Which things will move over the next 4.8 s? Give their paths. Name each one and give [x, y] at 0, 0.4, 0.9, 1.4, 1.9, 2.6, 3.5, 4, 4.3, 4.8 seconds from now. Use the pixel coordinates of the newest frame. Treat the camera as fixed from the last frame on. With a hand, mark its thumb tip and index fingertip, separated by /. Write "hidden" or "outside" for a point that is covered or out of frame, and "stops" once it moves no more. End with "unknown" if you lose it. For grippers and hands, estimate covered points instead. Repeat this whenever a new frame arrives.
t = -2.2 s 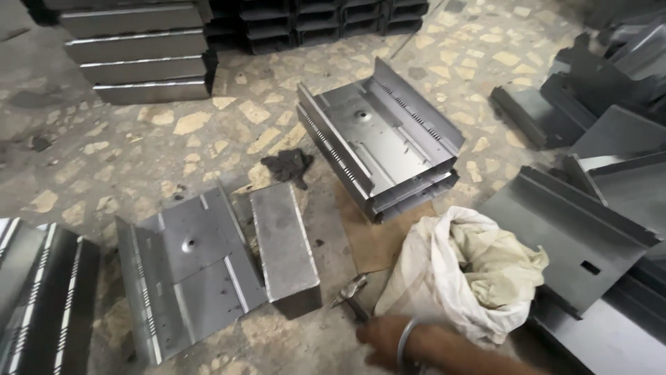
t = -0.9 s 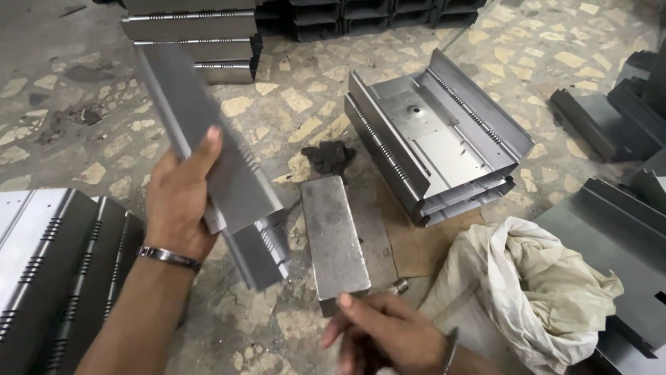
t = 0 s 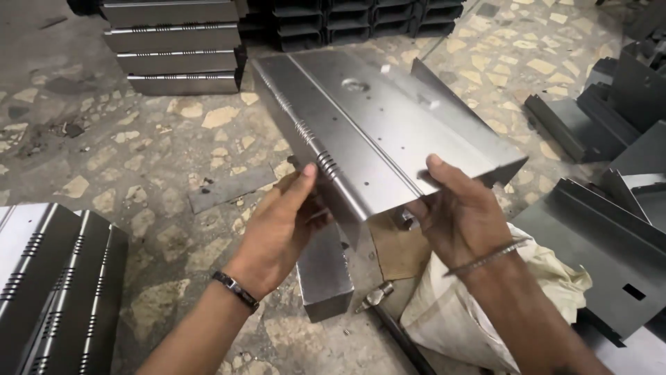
vented sheet-metal chassis panel: [380, 130] [412, 123] stops
left hand: [304, 167]/[329, 177] [309, 215]/[297, 195] [318, 236]/[303, 215] [249, 278]/[243, 263] [231, 312]/[234, 298] [252, 305]/[248, 290] [309, 184]/[311, 170] [265, 222]/[270, 211] [253, 300]/[240, 298] [281, 278]/[272, 262]
right hand: [436, 159]/[426, 163] [450, 152]/[452, 152] [443, 166]/[449, 167] [529, 262]/[525, 264] [488, 288]/[490, 280] [509, 277]/[500, 270] [326, 240]/[320, 226] [319, 244]/[315, 236] [314, 255]/[311, 246] [319, 243]/[314, 236]

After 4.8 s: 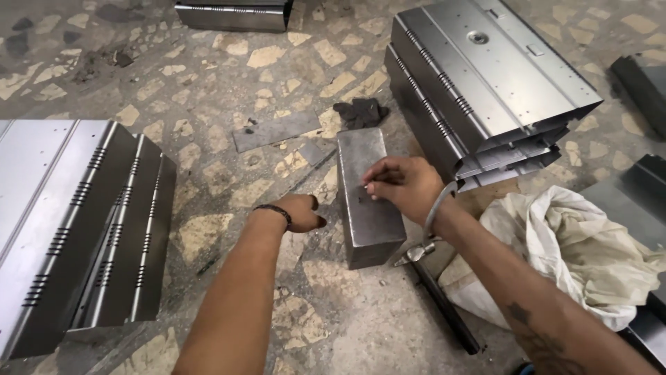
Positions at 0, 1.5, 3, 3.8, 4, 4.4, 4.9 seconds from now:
vented sheet-metal chassis panel: [47, 214] [47, 214] hidden hidden [333, 130] [416, 139] [405, 119]
small metal rivet: [363, 185] [355, 168] [355, 168] [355, 168] hidden hidden hidden
left hand: [323, 223]/[313, 207] [322, 194]/[323, 163] unknown
right hand: [371, 189]/[366, 181] [548, 237]/[547, 233] [563, 222]/[570, 218] [512, 122]/[500, 127] [520, 101]/[477, 112] [575, 105]/[504, 109] [414, 122]/[404, 119]

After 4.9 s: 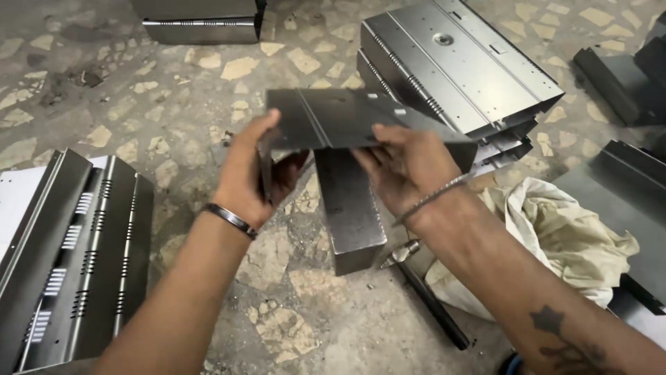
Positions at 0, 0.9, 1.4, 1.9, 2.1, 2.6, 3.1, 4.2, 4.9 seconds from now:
vented sheet-metal chassis panel: [364, 120] [356, 156] [350, 143] [348, 139] [348, 143] stops
left hand: [269, 112]/[283, 123] [316, 185]/[321, 200] [313, 159]/[301, 189] [306, 159]/[297, 182] [306, 175]/[302, 195] [306, 178]/[307, 196] [306, 177]/[302, 198] [303, 182]/[306, 195] [303, 185]/[306, 195]
right hand: [377, 122]/[368, 119] [389, 210]/[383, 225] [434, 156]/[429, 177] [428, 154]/[423, 168] [429, 168]/[429, 170] [428, 173]/[426, 174] [428, 172]/[426, 174] [427, 171]/[421, 173] [428, 170]/[424, 168]

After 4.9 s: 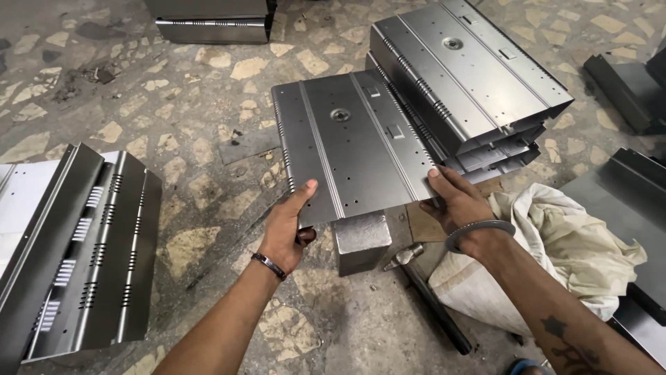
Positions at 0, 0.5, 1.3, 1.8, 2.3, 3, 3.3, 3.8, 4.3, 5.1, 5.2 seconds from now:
right hand: [434, 172]/[431, 170] [437, 172]/[433, 169] [435, 175]/[431, 170] [432, 181]/[427, 175] [432, 182]/[429, 176] [431, 187]/[431, 177] [430, 186]/[428, 178] [427, 175]/[426, 172] [429, 186]/[429, 177] stops

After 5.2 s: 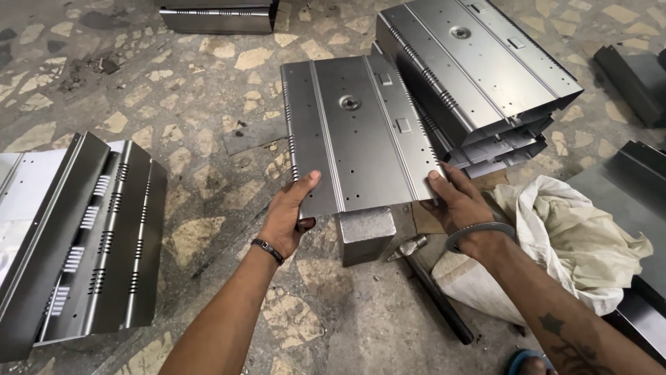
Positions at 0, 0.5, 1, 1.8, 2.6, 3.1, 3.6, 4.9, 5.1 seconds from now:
hammer with black handle: [433, 286] [433, 286] [433, 286] [433, 286] [433, 286] [433, 286] [433, 286] [395, 218] [403, 197]
left hand: [314, 174]/[317, 180] [313, 173]/[316, 181] [310, 165]/[316, 178] [319, 163]/[308, 185] [321, 164]/[303, 181] [320, 165]/[309, 182] [321, 167]/[308, 185] [326, 171]/[303, 184] [326, 170]/[303, 185]
right hand: [435, 175]/[432, 166] [434, 176]/[434, 165] [433, 176]/[430, 168] [434, 176]/[433, 164] [434, 177]/[433, 166] [434, 176]/[433, 165] [433, 247]/[433, 239] [401, 249]/[411, 251] [406, 242]/[414, 244]

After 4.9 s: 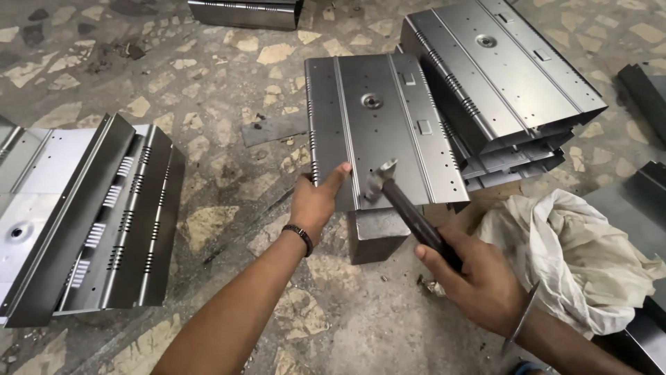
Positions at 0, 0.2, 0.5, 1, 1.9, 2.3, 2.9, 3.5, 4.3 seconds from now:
hammer with black handle: [412, 219] [423, 198] [410, 215] [407, 216] [536, 133] [499, 131] [509, 133] [409, 192] [417, 135]
left hand: [348, 167]/[322, 179] [348, 166]/[321, 181] [351, 166]/[324, 178] [349, 168]/[319, 177] [348, 167]/[327, 178] [347, 170]/[322, 178] [346, 170]/[324, 179] [343, 166]/[321, 176] [334, 162]/[325, 177]
right hand: [420, 249]/[428, 252] [427, 241]/[433, 245] [422, 243]/[427, 245] [424, 246]/[431, 249] [485, 213]/[478, 195] [479, 208]/[473, 202] [490, 202]/[486, 187] [419, 226]/[423, 195] [427, 176]/[436, 128]

